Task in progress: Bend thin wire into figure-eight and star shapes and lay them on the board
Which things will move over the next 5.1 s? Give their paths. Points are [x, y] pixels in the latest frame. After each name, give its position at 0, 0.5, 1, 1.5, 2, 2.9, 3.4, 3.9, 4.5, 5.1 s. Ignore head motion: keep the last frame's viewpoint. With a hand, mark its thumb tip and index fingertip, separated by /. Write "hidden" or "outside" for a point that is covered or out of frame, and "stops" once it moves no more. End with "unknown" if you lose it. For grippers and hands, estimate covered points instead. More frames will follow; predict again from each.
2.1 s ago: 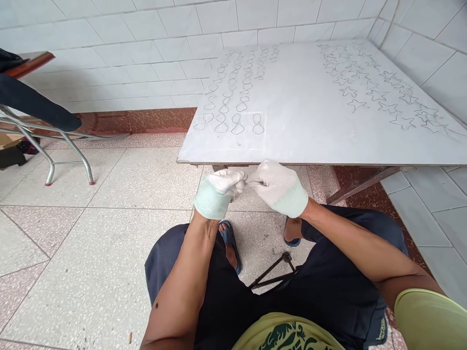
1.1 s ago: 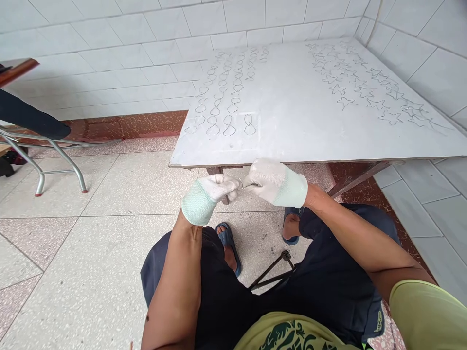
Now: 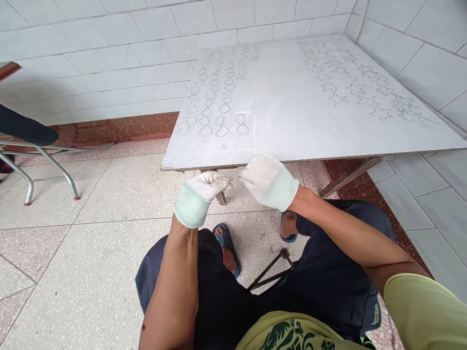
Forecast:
left hand: [230, 179]/[227, 187] [229, 178]/[228, 185] [234, 176]/[238, 174] [230, 174]/[234, 171] [234, 173]/[235, 172] [227, 171]/[226, 181] [231, 173]/[231, 184] [249, 181]/[246, 186] [245, 189]/[247, 185] [249, 187]/[245, 184]
right hand: [242, 179]/[247, 184] [242, 177]/[245, 184] [241, 176]/[242, 177] [237, 179]/[236, 182] unknown

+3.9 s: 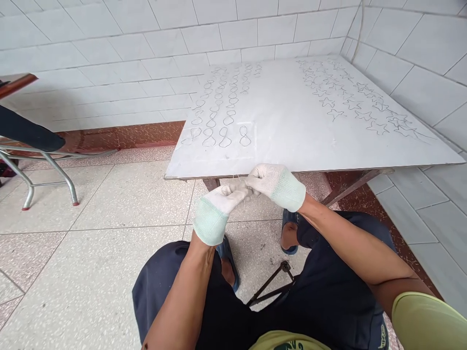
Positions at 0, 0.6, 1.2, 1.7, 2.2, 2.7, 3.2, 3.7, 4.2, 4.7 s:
thin wire bent into star points: [243, 183] [243, 183] [239, 182] [240, 169] [237, 170] [237, 174] [235, 181] [235, 171] [236, 176] [240, 185]
left hand: [251, 192]/[248, 196] [247, 200]/[249, 195] [251, 198]/[247, 194] [243, 187]/[240, 190] [234, 187]/[234, 188] [234, 187]/[233, 201] [233, 189]/[235, 208] [234, 180]/[239, 183] [250, 196]/[243, 200] [244, 197]/[240, 200]
right hand: [247, 180]/[251, 190] [247, 182]/[258, 196] [250, 182]/[242, 186] [252, 171]/[251, 180] [247, 175]/[246, 184] [244, 178]/[243, 185] [239, 180]/[238, 190] [243, 174]/[238, 176] [244, 178]/[237, 172] [245, 180]/[236, 177]

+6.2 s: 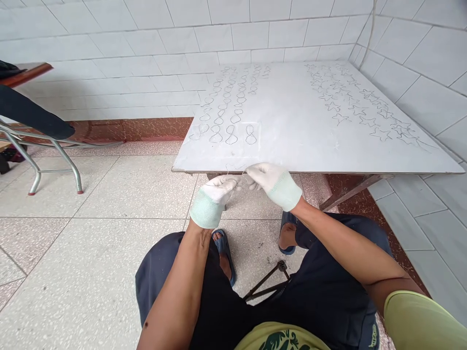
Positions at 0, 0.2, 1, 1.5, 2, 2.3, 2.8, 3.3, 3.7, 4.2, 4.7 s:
thin wire bent into star points: [238, 172] [241, 178] [250, 182] [247, 185] [247, 185] [244, 182] [244, 181] [244, 176] [249, 171] [249, 173] [246, 175]
left hand: [238, 182]/[236, 182] [241, 186]/[240, 188] [252, 191]/[246, 195] [252, 190]/[246, 192] [253, 192]/[249, 195] [251, 196]/[246, 198] [246, 188]/[246, 196] [247, 186]/[254, 191] [241, 187]/[244, 184] [244, 182]/[244, 181] [248, 186]/[245, 190]
right hand: [244, 170]/[243, 178] [244, 169]/[246, 181] [246, 186]/[256, 195] [242, 190]/[252, 196] [245, 187]/[251, 192] [241, 181]/[251, 192] [243, 176]/[244, 182] [244, 182]/[235, 174] [244, 185]/[253, 191] [250, 190]/[254, 191] [249, 187]/[255, 192]

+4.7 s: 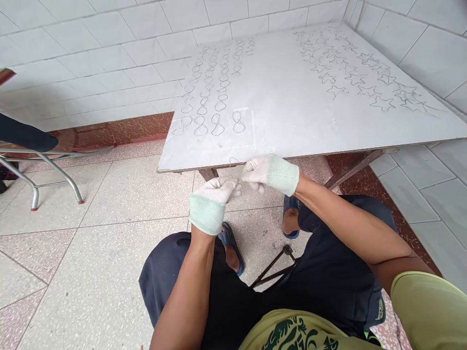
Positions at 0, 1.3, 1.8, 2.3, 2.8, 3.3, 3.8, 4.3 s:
left hand: [239, 180]/[237, 184] [229, 182]/[228, 185] [239, 181]/[236, 184] [243, 188]/[240, 191] [239, 190]/[238, 190] [236, 182]/[233, 186] [240, 188]/[235, 191] [243, 187]/[239, 192]
right hand: [241, 180]/[247, 186] [243, 180]/[249, 183] [239, 176]/[247, 181] [244, 179]/[248, 182] [240, 179]/[251, 184] [235, 178]/[244, 186] [236, 166]/[237, 175] [234, 163]/[234, 171]

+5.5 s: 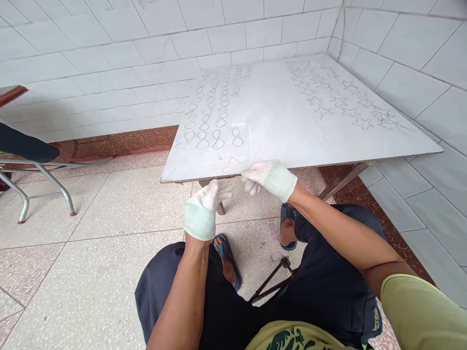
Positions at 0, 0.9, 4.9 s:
thin wire bent into star points: [233, 165] [270, 151] hidden
right hand: [239, 173]/[242, 181] [274, 152]/[280, 158] [268, 142]/[269, 138]

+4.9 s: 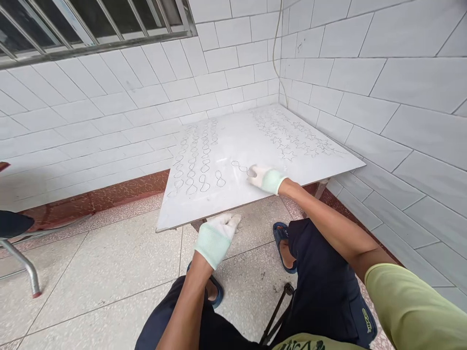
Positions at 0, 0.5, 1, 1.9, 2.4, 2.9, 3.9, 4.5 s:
curved thin wire piece: [248, 171] [243, 176] [236, 183] [220, 207] [225, 206] [206, 211] [238, 198] [227, 225]

